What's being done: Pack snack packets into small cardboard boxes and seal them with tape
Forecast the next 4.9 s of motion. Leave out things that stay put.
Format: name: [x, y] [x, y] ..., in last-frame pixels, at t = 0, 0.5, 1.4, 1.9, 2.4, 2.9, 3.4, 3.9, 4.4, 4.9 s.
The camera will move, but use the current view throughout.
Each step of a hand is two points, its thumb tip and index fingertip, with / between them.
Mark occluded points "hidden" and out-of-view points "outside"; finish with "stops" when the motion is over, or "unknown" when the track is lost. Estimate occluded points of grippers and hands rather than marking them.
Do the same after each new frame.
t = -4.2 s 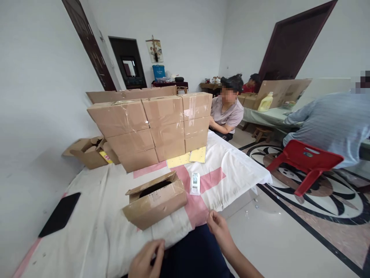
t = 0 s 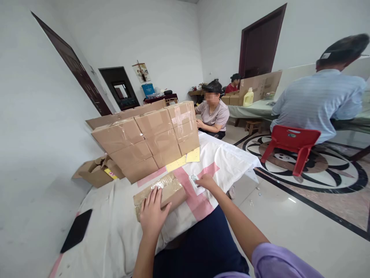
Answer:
small brown cardboard box: [160, 195] [159, 196] [159, 196] [160, 195] [161, 194] [160, 194] [161, 194] [161, 193] [167, 190] [168, 176]
left hand: [166, 201]/[160, 189] [166, 202]/[161, 189] [166, 202]/[161, 189] [166, 202]/[161, 189] [166, 201]/[161, 189] [166, 201]/[160, 189] [166, 201]/[161, 189] [166, 202]/[159, 189] [171, 202]/[177, 195] [197, 185]/[195, 188]
right hand: [196, 183]/[199, 185] [200, 185]/[197, 187] [201, 185]/[197, 185] [203, 190]/[199, 189] [204, 192]/[201, 192] [198, 182]/[198, 193] [199, 185]/[198, 191] [200, 187]/[200, 192] [201, 175]/[199, 173] [198, 171]/[192, 173]

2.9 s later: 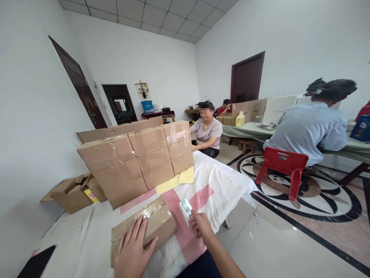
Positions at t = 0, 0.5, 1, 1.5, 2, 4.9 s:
small brown cardboard box: [144, 229] [144, 228] [144, 225] [146, 228] [150, 217] [150, 217]
left hand: [151, 235]/[146, 218] [151, 236]/[146, 219] [150, 236]/[145, 218] [156, 238]/[165, 227] [189, 213]/[187, 216] unknown
right hand: [190, 208]/[190, 223] [191, 213]/[190, 221] [192, 215]/[191, 222] [194, 200]/[191, 197] [190, 195]/[185, 197] [185, 206]/[182, 200]

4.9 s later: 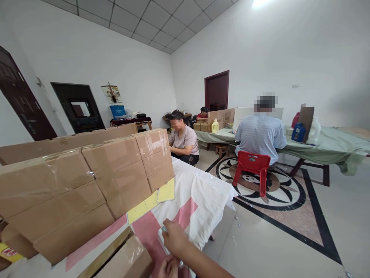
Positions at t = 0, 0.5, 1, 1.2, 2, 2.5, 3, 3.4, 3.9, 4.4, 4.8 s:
small brown cardboard box: [119, 261] [119, 261] [119, 261] [119, 261] [119, 261] [119, 261] [119, 261] [119, 261] [119, 261] [119, 261] outside
strip of clear tape: hidden hidden hidden hidden hidden hidden hidden hidden [171, 267] outside [106, 269]
right hand: [165, 234]/[161, 226] [165, 224]/[160, 228] [167, 222]/[162, 227] [167, 222]/[162, 227] [168, 221]/[162, 226] [168, 220]/[163, 227] [169, 220]/[162, 227] [168, 220]/[162, 226] [175, 217]/[170, 218] outside/[141, 267] [111, 268]/[108, 257]

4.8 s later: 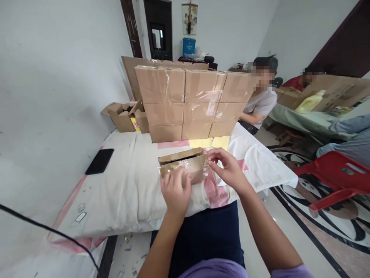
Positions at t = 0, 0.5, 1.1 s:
strip of clear tape: [205, 161] [182, 158] [184, 159]
right hand: [208, 162]/[207, 155] [187, 158]/[183, 153] [188, 157]/[186, 152]

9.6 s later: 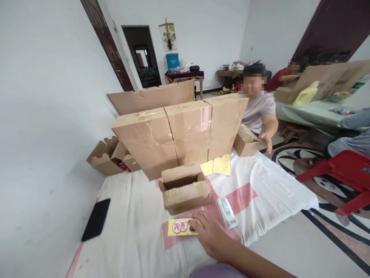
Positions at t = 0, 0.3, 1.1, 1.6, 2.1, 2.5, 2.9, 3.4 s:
small brown cardboard box: [185, 189] [185, 189] [187, 198] [184, 201] [183, 203] [181, 206] stops
yellow snack packet: [183, 227] [202, 227] [183, 197] [183, 199] [182, 203] [178, 203] stops
right hand: [202, 233]/[189, 224] [216, 231]/[202, 226] [196, 196]/[189, 192] [193, 189]/[188, 188] [198, 200]/[191, 196] [188, 201]/[187, 197] [199, 197]/[197, 198] [192, 210]/[201, 200]

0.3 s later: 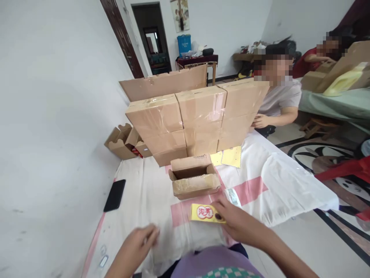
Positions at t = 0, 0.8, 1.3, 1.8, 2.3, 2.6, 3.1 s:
small brown cardboard box: [194, 178] [194, 186] [191, 188] [190, 190] [188, 192] stops
yellow snack packet: [208, 213] [190, 184] [190, 186] [189, 190] [185, 189] stops
left hand: [158, 231]/[156, 231] [193, 206]/[198, 203] [189, 213]/[194, 209] [183, 214]/[189, 210] [183, 217]/[188, 213] stops
right hand: [221, 218]/[208, 212] [203, 184]/[196, 180] [200, 178]/[196, 176] [205, 188]/[198, 184] [195, 188]/[194, 185] [206, 186]/[204, 187] [199, 198]/[208, 189]

